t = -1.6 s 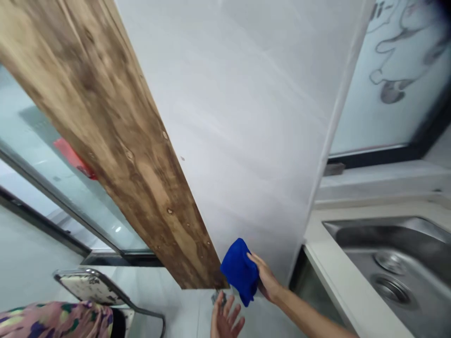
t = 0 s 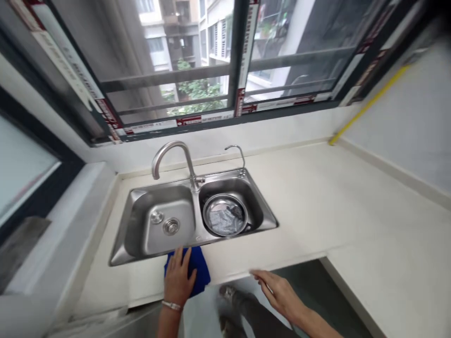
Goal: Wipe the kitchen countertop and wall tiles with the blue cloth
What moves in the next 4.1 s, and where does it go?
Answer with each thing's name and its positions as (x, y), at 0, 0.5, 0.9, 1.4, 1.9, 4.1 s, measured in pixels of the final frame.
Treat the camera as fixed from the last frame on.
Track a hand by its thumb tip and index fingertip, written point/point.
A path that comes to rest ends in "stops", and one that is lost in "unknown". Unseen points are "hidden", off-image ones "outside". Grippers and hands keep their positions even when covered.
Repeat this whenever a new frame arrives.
blue cloth: (187, 272) (219, 258) (278, 247) (283, 208) (327, 216) outside
left hand: (192, 269)/(191, 250) (233, 264)/(230, 242) (294, 250)/(290, 230) (296, 207)/(287, 194) (349, 224)/(346, 208) (387, 192)/(373, 182)
right hand: (262, 283)/(251, 275) (359, 285)/(356, 271) (369, 281)/(365, 269) (364, 282)/(361, 264) (374, 277)/(371, 259) outside

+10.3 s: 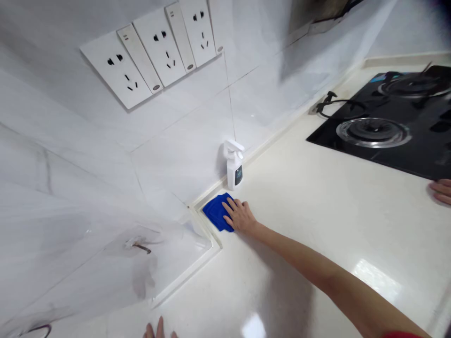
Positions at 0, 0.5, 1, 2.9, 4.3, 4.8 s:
blue cloth: (221, 212) (219, 211) (231, 230) outside (134, 310) (135, 279)
right hand: (223, 216)/(221, 203) (210, 220)/(205, 208) (222, 243)/(215, 230) outside/(251, 327) unknown

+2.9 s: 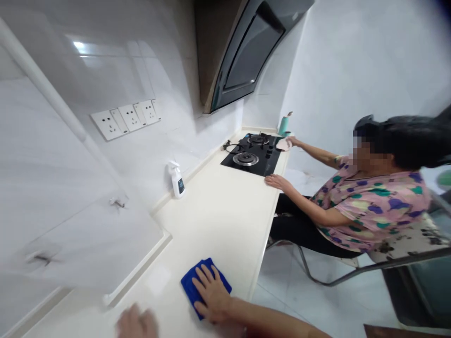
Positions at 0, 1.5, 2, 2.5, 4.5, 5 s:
blue cloth: (205, 287) (82, 330) (82, 302) (82, 304) outside (82, 315)
left hand: (154, 307)/(145, 292) (92, 323)/(93, 306) (92, 297)/(96, 284) (97, 294)/(98, 282) outside (98, 302)/(95, 290)

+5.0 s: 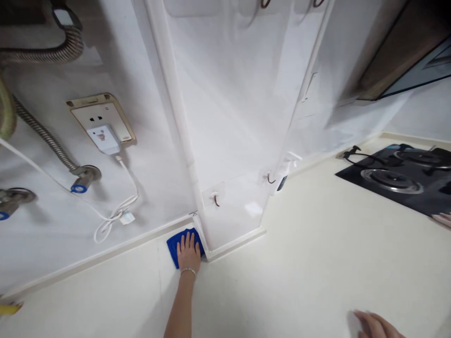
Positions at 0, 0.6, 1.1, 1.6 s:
blue cloth: (185, 247) (182, 244) (198, 290) (266, 303)
left hand: (196, 245)/(193, 234) (194, 240)/(191, 230) (211, 288)/(205, 270) (282, 305)/(271, 281)

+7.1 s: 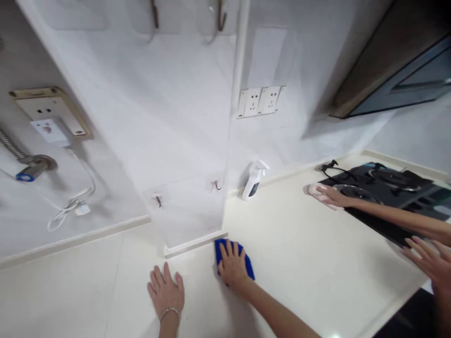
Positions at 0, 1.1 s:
blue cloth: (234, 261) (196, 282)
left hand: (175, 273)/(165, 264) (212, 296)/(209, 273)
right hand: (221, 261)/(222, 243) (271, 322)/(266, 301)

